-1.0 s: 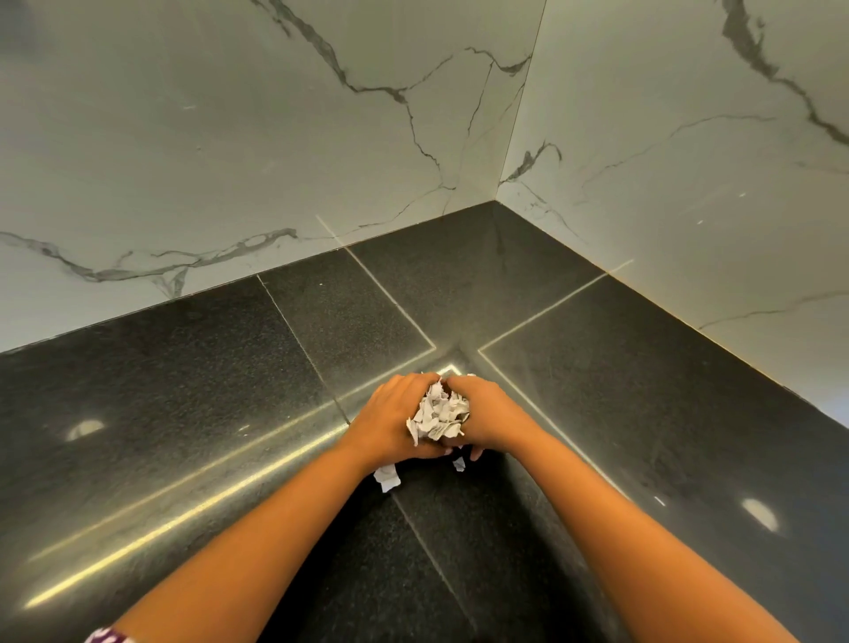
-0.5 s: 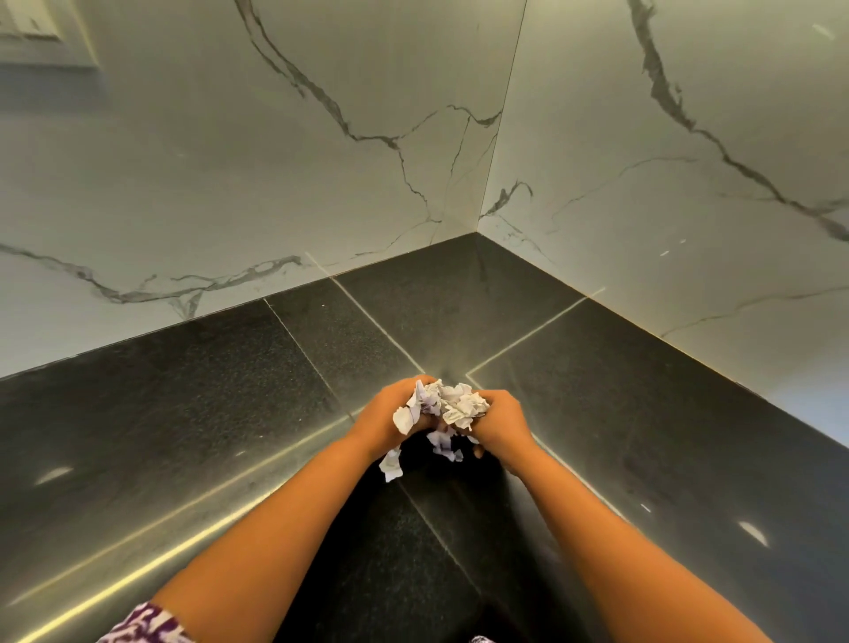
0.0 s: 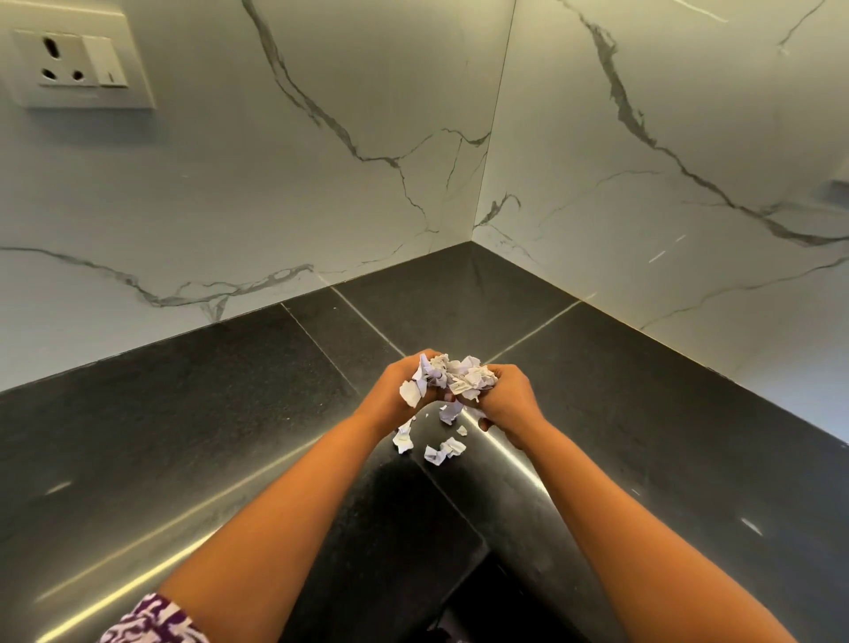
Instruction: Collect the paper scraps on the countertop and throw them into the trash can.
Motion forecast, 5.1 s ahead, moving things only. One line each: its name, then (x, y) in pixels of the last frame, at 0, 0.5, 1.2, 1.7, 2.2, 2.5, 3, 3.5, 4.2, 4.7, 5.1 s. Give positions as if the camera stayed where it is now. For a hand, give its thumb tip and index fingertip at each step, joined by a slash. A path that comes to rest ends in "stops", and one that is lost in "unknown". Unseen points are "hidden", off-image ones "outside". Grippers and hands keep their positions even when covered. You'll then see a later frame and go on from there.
large bunch of white paper scraps: (448, 378) (425, 479) outside outside outside outside outside outside hidden hidden hidden
left hand: (444, 394)/(452, 378) (428, 497)/(428, 476) outside outside outside outside outside outside outside (330, 629)/(319, 590) (394, 504)/(354, 461)
right hand: (454, 398)/(466, 402) (420, 504)/(436, 493) outside outside outside outside outside outside outside (404, 597)/(419, 563) (422, 497)/(481, 440)

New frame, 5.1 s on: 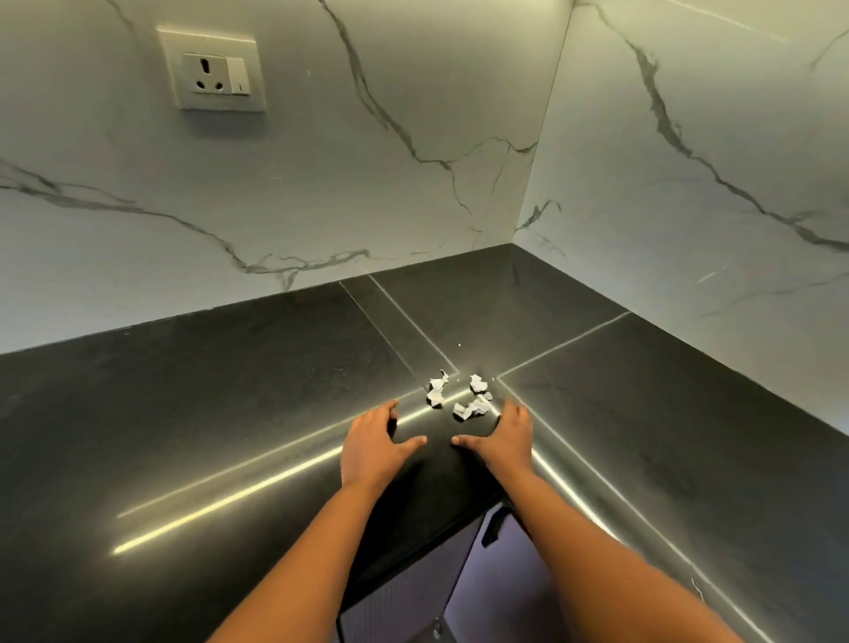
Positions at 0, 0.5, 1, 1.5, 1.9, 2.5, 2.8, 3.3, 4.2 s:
small bunch of white paper scraps: (462, 396) (449, 382) (444, 386) (454, 386) (450, 386) hidden hidden hidden outside
left hand: (425, 437)/(395, 402) (448, 386)/(441, 357) (461, 404)/(433, 342) (452, 396)/(429, 368) (454, 374)/(433, 360) (439, 357)/(437, 361) (424, 370)/(432, 379) (366, 458)/(363, 474) outside
right hand: (449, 437)/(504, 400) (446, 384)/(462, 352) (444, 362)/(447, 345) (462, 399)/(483, 373) (458, 414)/(455, 367) (421, 383)/(417, 382) (412, 393)/(400, 389) (344, 495)/(331, 468) outside

